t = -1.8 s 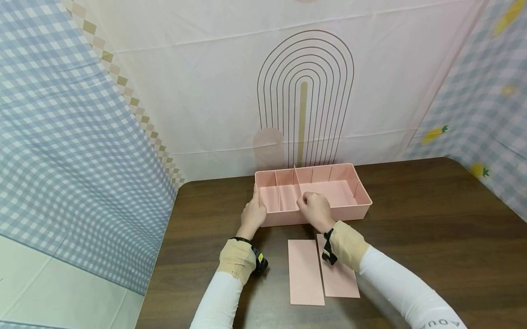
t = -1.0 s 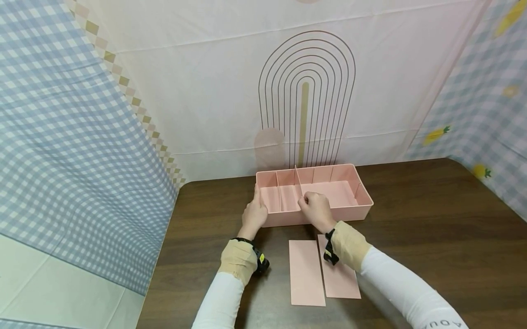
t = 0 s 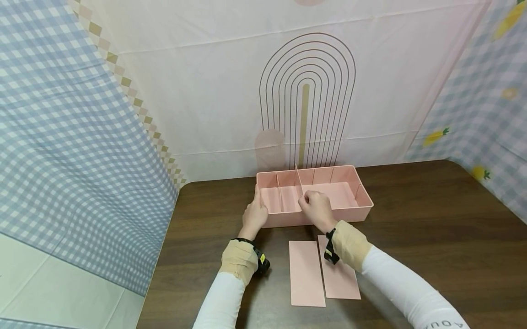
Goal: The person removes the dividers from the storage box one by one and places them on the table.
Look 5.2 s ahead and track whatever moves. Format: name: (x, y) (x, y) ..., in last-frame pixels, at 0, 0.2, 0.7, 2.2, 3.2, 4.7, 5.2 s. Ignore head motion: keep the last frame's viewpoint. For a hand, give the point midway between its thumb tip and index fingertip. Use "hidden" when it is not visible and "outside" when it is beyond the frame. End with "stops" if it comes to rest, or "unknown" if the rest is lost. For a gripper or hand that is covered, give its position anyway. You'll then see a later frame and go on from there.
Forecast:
pink plastic divider: (299, 186) (299, 185) (299, 184) (300, 181) (297, 181) (302, 190) (305, 195)
right hand: (307, 201) (308, 201) (308, 198) (307, 195) (309, 193) (317, 204) (321, 209)

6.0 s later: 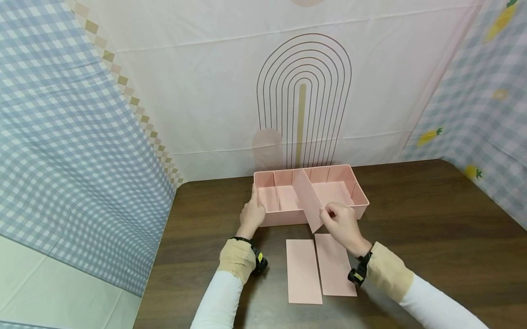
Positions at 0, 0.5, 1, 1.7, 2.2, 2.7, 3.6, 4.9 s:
pink plastic divider: (308, 199) (311, 200) (316, 202) (322, 207) (329, 210) (337, 212) (349, 218) (362, 229)
right hand: (325, 214) (328, 216) (335, 218) (343, 223) (350, 227) (356, 228) (368, 236) (384, 250)

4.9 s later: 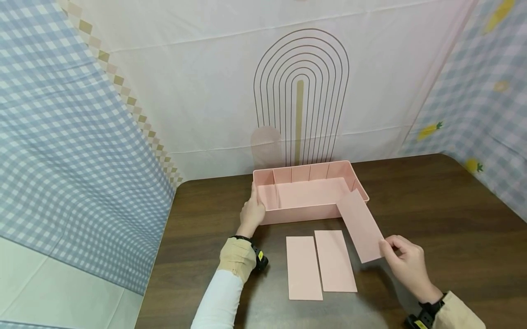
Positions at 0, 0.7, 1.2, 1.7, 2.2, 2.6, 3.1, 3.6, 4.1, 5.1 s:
pink plastic divider: (361, 226) (366, 231) (366, 237) (365, 240) (364, 241) (364, 242) (363, 243) (364, 246) (366, 249) (366, 251)
right hand: (384, 246) (387, 250) (387, 252) (385, 254) (385, 255) (385, 256) (385, 260) (387, 264) (390, 270) (391, 271)

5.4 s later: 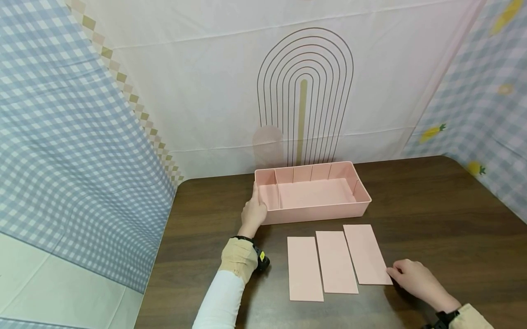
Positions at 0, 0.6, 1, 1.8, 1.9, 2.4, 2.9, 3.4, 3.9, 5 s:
right hand: (394, 274) (396, 273) (395, 273) (386, 263) (385, 262) (382, 258) (376, 255) (371, 251) (364, 248) (349, 237)

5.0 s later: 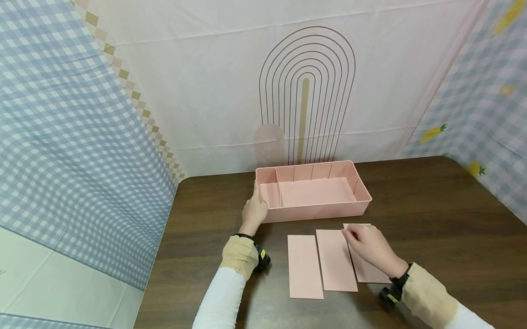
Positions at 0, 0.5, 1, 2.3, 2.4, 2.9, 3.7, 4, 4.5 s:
right hand: (349, 236) (346, 232) (339, 228) (325, 217) (323, 216) (316, 215) (308, 209) (305, 208) (300, 205)

